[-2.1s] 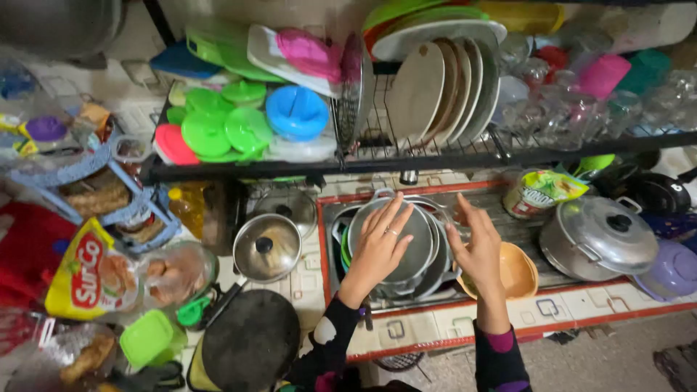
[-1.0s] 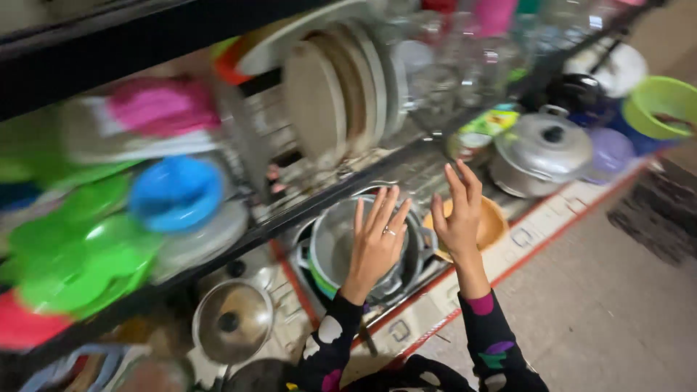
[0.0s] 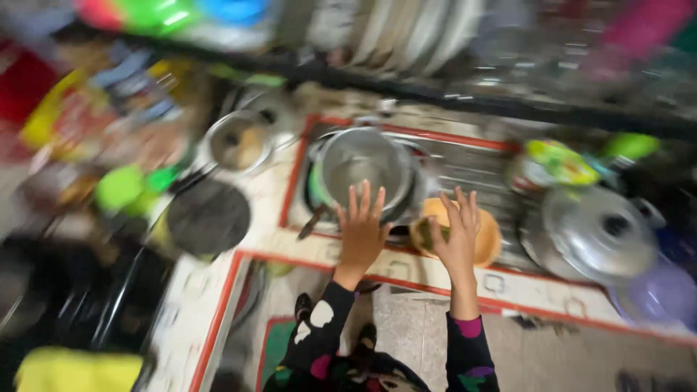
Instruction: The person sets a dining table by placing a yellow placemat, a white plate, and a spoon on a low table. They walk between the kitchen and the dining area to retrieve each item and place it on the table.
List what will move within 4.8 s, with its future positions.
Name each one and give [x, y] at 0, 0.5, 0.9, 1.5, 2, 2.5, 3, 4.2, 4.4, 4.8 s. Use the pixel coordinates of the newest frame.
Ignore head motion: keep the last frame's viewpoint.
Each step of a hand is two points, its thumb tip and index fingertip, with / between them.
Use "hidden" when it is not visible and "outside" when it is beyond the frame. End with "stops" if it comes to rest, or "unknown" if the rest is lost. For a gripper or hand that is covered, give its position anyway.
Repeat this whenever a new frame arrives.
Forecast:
yellow placemat with black trim: [78, 372] [78, 372] [78, 372] [78, 372] [109, 381] outside outside outside outside outside
left hand: [390, 227]/[381, 189] [221, 298]/[175, 284] outside outside outside outside outside outside outside unknown
right hand: [432, 218]/[442, 195] [245, 259]/[230, 236] [104, 362]/[73, 350] outside outside/[5, 391] outside outside outside outside outside

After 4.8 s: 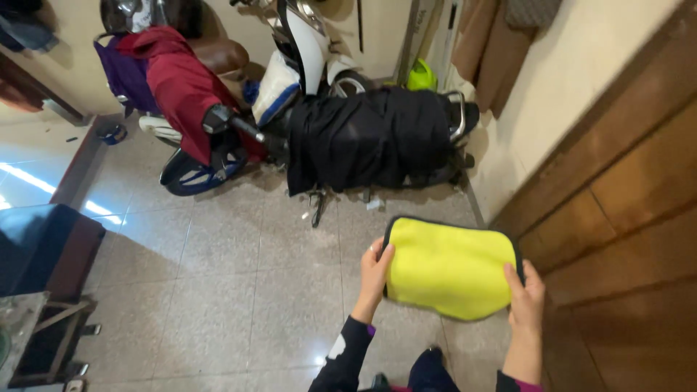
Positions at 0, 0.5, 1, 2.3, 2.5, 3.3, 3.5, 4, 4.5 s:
yellow placemat with black trim: [451, 268] [418, 156] [346, 146] [129, 147] [92, 154] outside outside outside outside
left hand: [391, 246]/[394, 237] [373, 161]/[372, 156] [306, 154]/[307, 152] [100, 169]/[94, 172] [60, 176]/[57, 179] outside outside outside outside
right hand: [508, 266]/[506, 261] [456, 139]/[452, 137] [366, 117]/[364, 116] [139, 122]/[139, 125] [102, 127]/[102, 129] [20, 106]/[21, 108] outside/[3, 100] outside [9, 48]/[12, 50]

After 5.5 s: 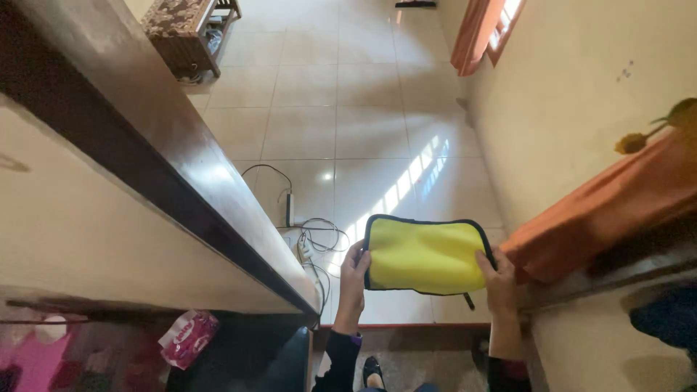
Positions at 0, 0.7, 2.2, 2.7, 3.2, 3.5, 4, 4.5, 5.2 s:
yellow placemat with black trim: [426, 256] [427, 156] outside outside outside outside outside outside outside
left hand: [368, 252]/[368, 241] [388, 156]/[384, 148] outside outside outside outside outside outside outside
right hand: [479, 253]/[476, 252] [465, 159]/[462, 159] outside outside outside outside outside outside outside

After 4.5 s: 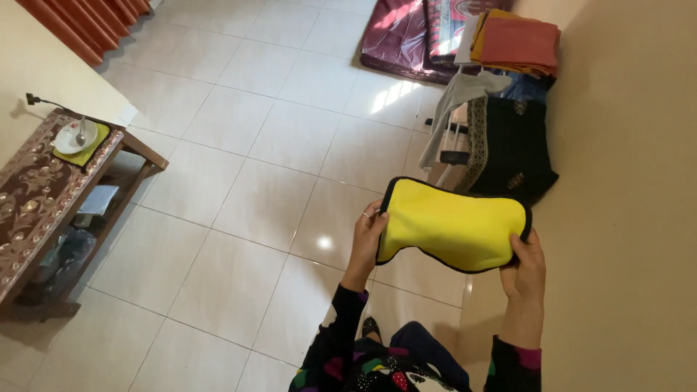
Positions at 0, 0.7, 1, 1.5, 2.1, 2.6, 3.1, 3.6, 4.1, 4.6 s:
yellow placemat with black trim: [453, 226] [387, 77] [337, 64] [234, 46] [120, 43] [46, 83] [2, 130] outside [19, 168] [14, 173]
left hand: [386, 214]/[389, 202] [342, 94]/[337, 88] [305, 88]/[291, 81] [206, 71]/[202, 71] [112, 64]/[89, 71] [47, 104]/[20, 113] outside outside [3, 191]/[7, 193] [9, 201]/[7, 204]
right hand: [513, 236]/[514, 218] [425, 73]/[421, 53] [367, 58]/[360, 36] [256, 36]/[243, 18] [136, 22]/[120, 15] [63, 59]/[43, 54] [23, 107]/[11, 111] [2, 117]/outside [24, 145]/[24, 147] [41, 161]/[41, 157]

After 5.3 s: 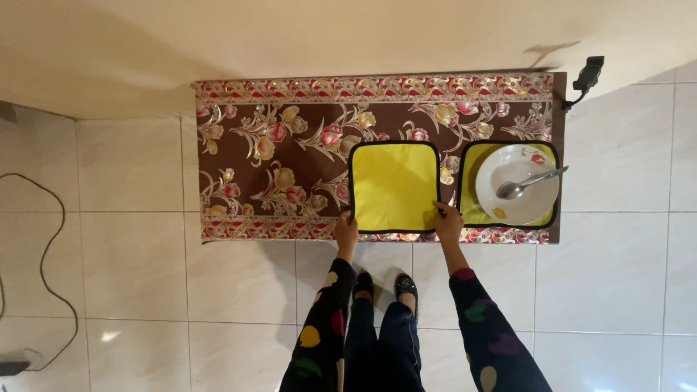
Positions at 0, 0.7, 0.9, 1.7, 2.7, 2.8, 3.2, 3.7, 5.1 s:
left hand: [355, 212]/[352, 204] [378, 226]/[371, 208] [395, 237]/[387, 214] outside outside outside outside outside outside
right hand: [435, 206]/[434, 195] [468, 237]/[472, 220] [521, 254]/[528, 236] outside outside outside outside outside outside

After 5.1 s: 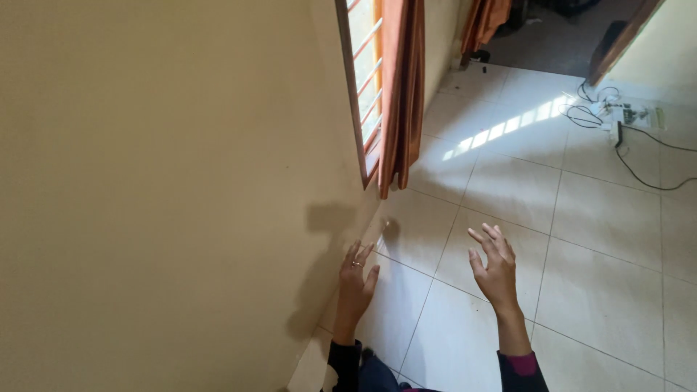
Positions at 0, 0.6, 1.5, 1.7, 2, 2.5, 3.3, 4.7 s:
left hand: [376, 266]/[371, 244] [410, 140]/[410, 122] [496, 60]/[496, 45] [497, 48]/[498, 36] [516, 3]/outside outside outside outside
right hand: [471, 250]/[471, 231] [484, 154]/[490, 137] [557, 56]/[561, 44] [545, 44]/[548, 33] [559, 8]/outside outside outside outside

